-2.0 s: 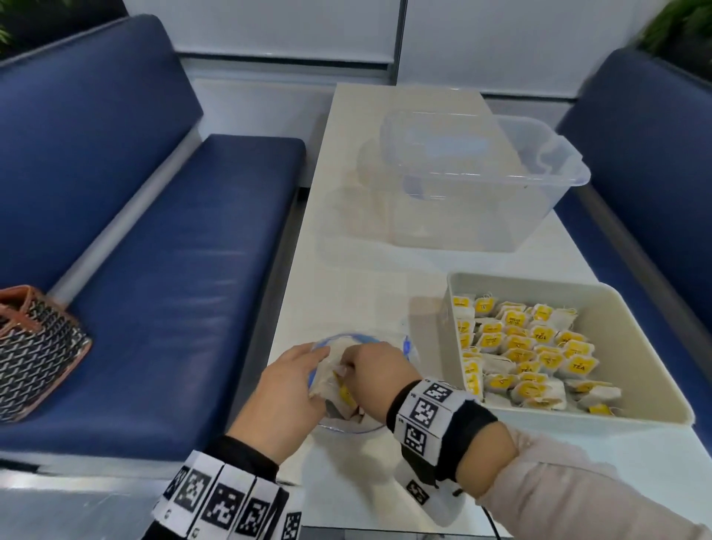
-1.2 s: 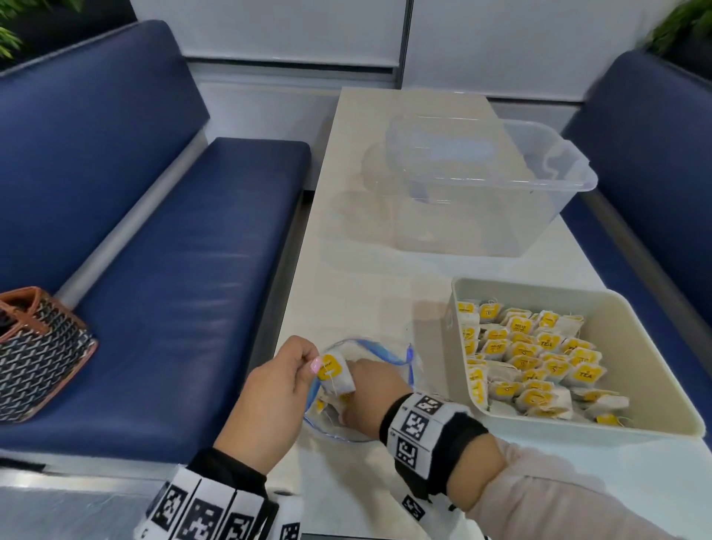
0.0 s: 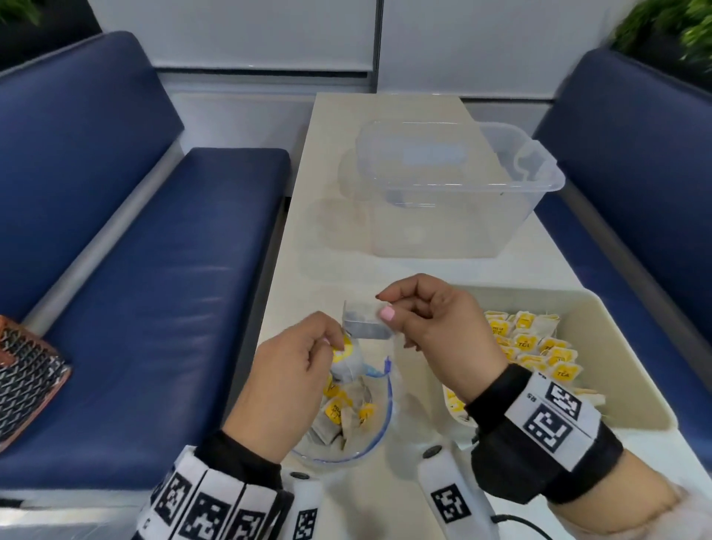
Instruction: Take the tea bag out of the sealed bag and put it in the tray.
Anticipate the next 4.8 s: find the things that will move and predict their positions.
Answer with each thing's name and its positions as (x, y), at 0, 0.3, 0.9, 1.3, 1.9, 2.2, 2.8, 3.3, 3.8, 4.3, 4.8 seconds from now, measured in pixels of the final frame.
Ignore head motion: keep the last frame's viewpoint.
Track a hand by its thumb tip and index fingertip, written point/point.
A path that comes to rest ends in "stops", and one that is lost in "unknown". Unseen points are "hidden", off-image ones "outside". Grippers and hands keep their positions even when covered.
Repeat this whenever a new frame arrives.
white tea bag with yellow tag: (345, 356) (386, 341) (494, 281) (492, 300) (477, 310) (515, 309) (599, 337) (699, 352) (707, 349) (691, 352) (688, 355)
white tea bag with yellow tag: (366, 320) (406, 314) (528, 301) (602, 385) (554, 397) (573, 381) hidden hidden hidden hidden hidden
left hand: (316, 340)/(343, 350) (376, 286)/(394, 333) (517, 298)/(503, 299) (503, 332)/(509, 313) (486, 341)/(493, 321) (499, 316)/(527, 319) (583, 321)/(590, 306) (563, 384)/(570, 404) (547, 401)/(533, 399) (540, 385)/(520, 385) (539, 387)/(519, 390)
right hand: (378, 306)/(382, 301) (413, 320)/(419, 295) (532, 290)/(538, 288) (590, 361)/(584, 363) (558, 378)/(555, 385) (572, 356)/(564, 360) (594, 314)/(577, 298) (694, 321)/(695, 327) (701, 317)/(709, 321) (684, 323)/(692, 327) (678, 326)/(688, 328)

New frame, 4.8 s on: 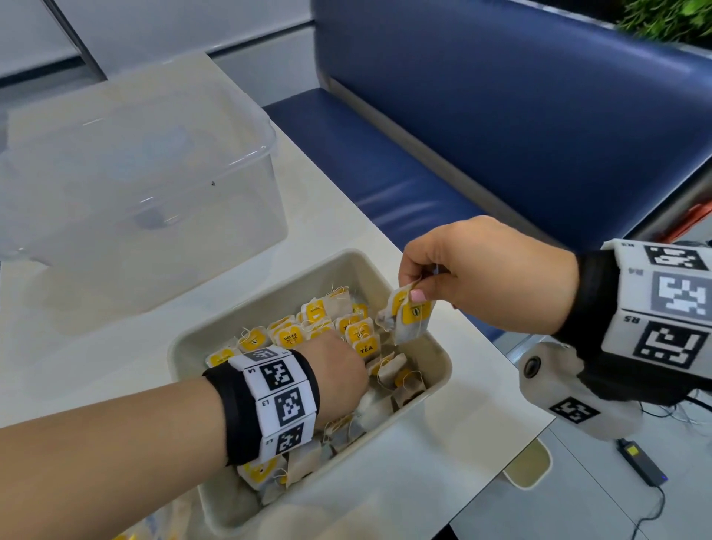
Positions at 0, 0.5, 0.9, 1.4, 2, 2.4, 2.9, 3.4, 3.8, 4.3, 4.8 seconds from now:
white tea bag with yellow tag: (411, 315) (414, 314) (415, 319) (414, 317) (395, 304) (352, 300) (343, 290) (336, 288) (330, 286) (324, 286) (321, 278)
white tea bag with yellow tag: hidden hidden hidden hidden (348, 356) (309, 304) (304, 298) (310, 284) (301, 267) (314, 285) (312, 281)
left hand: (349, 379)/(340, 387) (346, 383)/(342, 387) (358, 397)/(363, 402) (353, 399)/(355, 399) (369, 404)/(358, 356) (300, 309)/(303, 304) (302, 280)/(315, 297) (302, 267)/(333, 267) (288, 250)/(316, 265) (305, 256)/(330, 260) (289, 252)/(325, 250)
right hand: (396, 282)/(397, 287) (400, 284)/(402, 287) (398, 289)/(401, 291) (398, 288)/(403, 291) (383, 269)/(393, 277) (341, 259)/(347, 277) (329, 248)/(322, 265) (317, 248)/(305, 237) (318, 252)/(318, 229) (311, 256)/(311, 246) (308, 246)/(314, 236)

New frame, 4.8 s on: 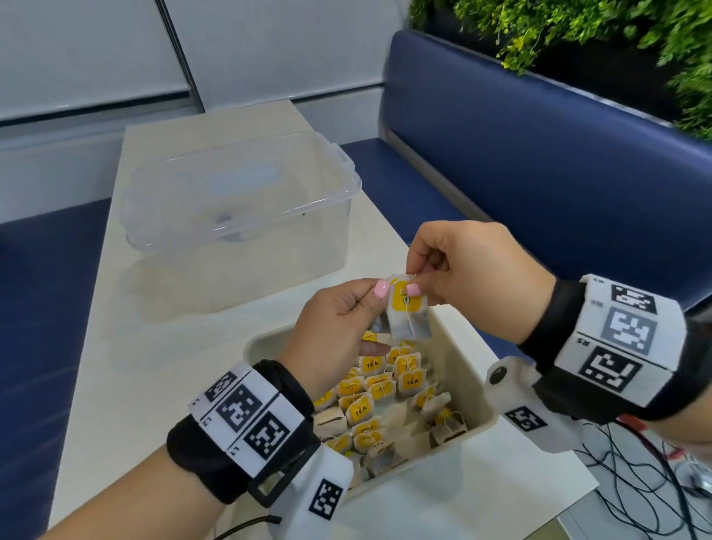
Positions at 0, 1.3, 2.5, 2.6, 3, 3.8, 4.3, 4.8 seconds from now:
white tea bag with yellow tag: (408, 307) (402, 372) hidden hidden hidden hidden hidden hidden
white tea bag with yellow tag: (400, 308) (398, 372) hidden hidden hidden hidden hidden hidden
left hand: (390, 282)/(414, 285) (376, 357)/(358, 290) (277, 401)/(277, 371) (277, 400)/(275, 370) (262, 385)/(268, 362) outside outside/(113, 528) outside
right hand: (397, 280)/(411, 272) (395, 338)/(388, 339) (387, 397)/(393, 393) (391, 407)/(392, 396) (392, 388)/(388, 370) outside outside/(164, 520) outside

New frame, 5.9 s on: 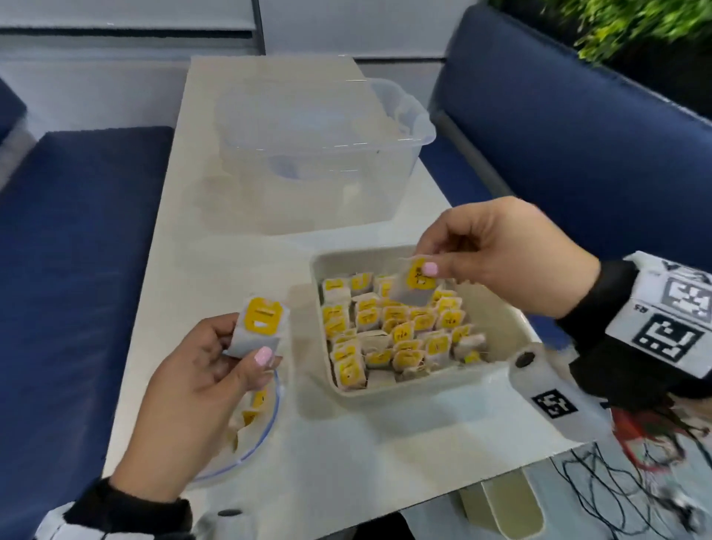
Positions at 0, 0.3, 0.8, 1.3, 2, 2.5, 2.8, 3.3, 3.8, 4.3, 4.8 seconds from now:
white tea bag with yellow tag: (415, 281) (469, 329) (456, 360) hidden hidden hidden hidden hidden hidden hidden hidden
white tea bag with yellow tag: (257, 327) (282, 319) (292, 311) (318, 308) (418, 321) (470, 357) (458, 364) hidden hidden hidden hidden
left hand: (267, 353)/(262, 325) (303, 349)/(281, 315) (310, 349)/(294, 314) (341, 358)/(321, 312) (443, 364)/(426, 306) (393, 375)/(389, 322) (406, 375)/(391, 325) (309, 354)/(310, 337) (183, 447)/(185, 390) (162, 470)/(177, 387) (187, 404)/(172, 349)
right hand: (412, 267)/(415, 261) (466, 311)/(465, 311) (454, 335)/(454, 343) (433, 321)/(432, 319) (423, 313)/(428, 300) (465, 341)/(460, 345) (460, 347)/(452, 353) (433, 320)/(424, 317) (214, 405)/(190, 391) (213, 423)/(210, 392) (188, 374)/(187, 370)

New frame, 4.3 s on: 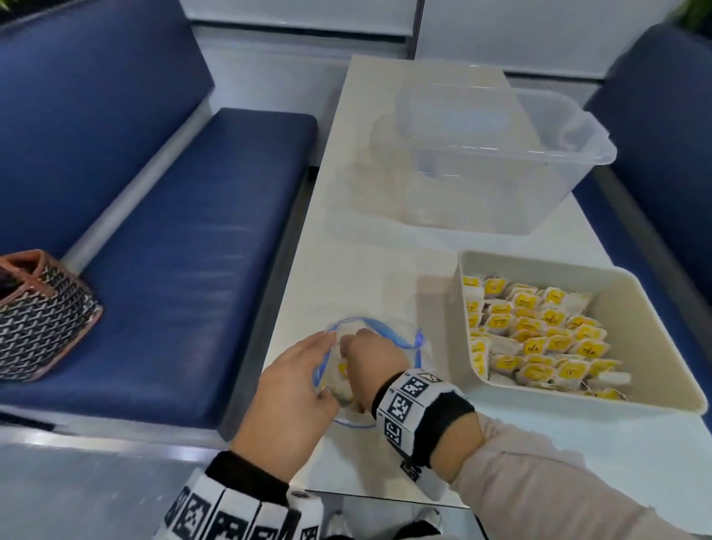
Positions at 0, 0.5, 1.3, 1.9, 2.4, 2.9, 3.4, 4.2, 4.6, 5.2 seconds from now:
white tea bag with yellow tag: hidden (374, 321) (535, 301) (599, 350) (628, 351) (624, 349) (556, 377) (518, 377) hidden hidden
left hand: (318, 390)/(340, 327) (374, 339)/(377, 291) (528, 304)/(525, 306) (526, 352)/(549, 353) (512, 371)/(520, 384) (522, 366)/(508, 361) (523, 346)/(501, 339) (528, 311)/(507, 308) (523, 274)/(511, 270) (349, 372)/(367, 339)
right hand: (348, 369)/(345, 344) (376, 316)/(382, 312) (536, 285)/(540, 281) (599, 333)/(586, 330) (632, 340)/(625, 337) (630, 339)/(623, 335) (554, 355)/(549, 357) (516, 359)/(512, 356) (525, 347)/(527, 344) (372, 343)/(351, 337)

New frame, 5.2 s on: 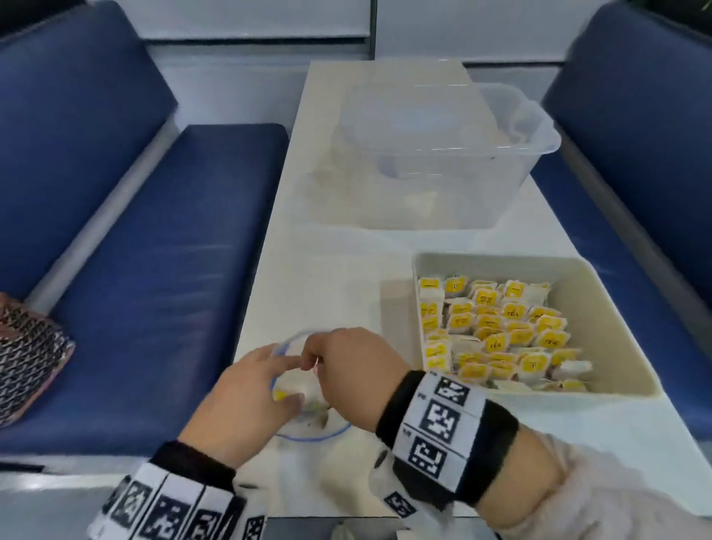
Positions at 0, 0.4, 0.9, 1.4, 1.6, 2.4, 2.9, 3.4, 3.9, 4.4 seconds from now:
white tea bag with yellow tag: hidden hidden (312, 387) (325, 366) (333, 343) (535, 248) (667, 275) (615, 378) (598, 378) (594, 365)
white tea bag with yellow tag: hidden hidden (301, 384) (296, 347) (269, 342) (471, 257) (584, 302) (576, 326) (568, 328) (570, 280)
left hand: (303, 393)/(320, 356) (272, 405)/(301, 346) (302, 409)/(306, 347) (297, 348)/(299, 338) (273, 328)/(280, 330) (523, 246)/(506, 251) (593, 304)/(617, 308) (558, 335)/(583, 348) (563, 322)/(589, 327) (586, 304)/(608, 270)
right hand: (318, 363)/(299, 357) (327, 402)/(322, 391) (322, 371)/(314, 371) (310, 333)/(306, 331) (319, 327)/(321, 311) (515, 266)/(517, 222) (677, 269)/(668, 262) (622, 351)/(606, 355) (602, 354)/(586, 360) (598, 350)/(581, 333)

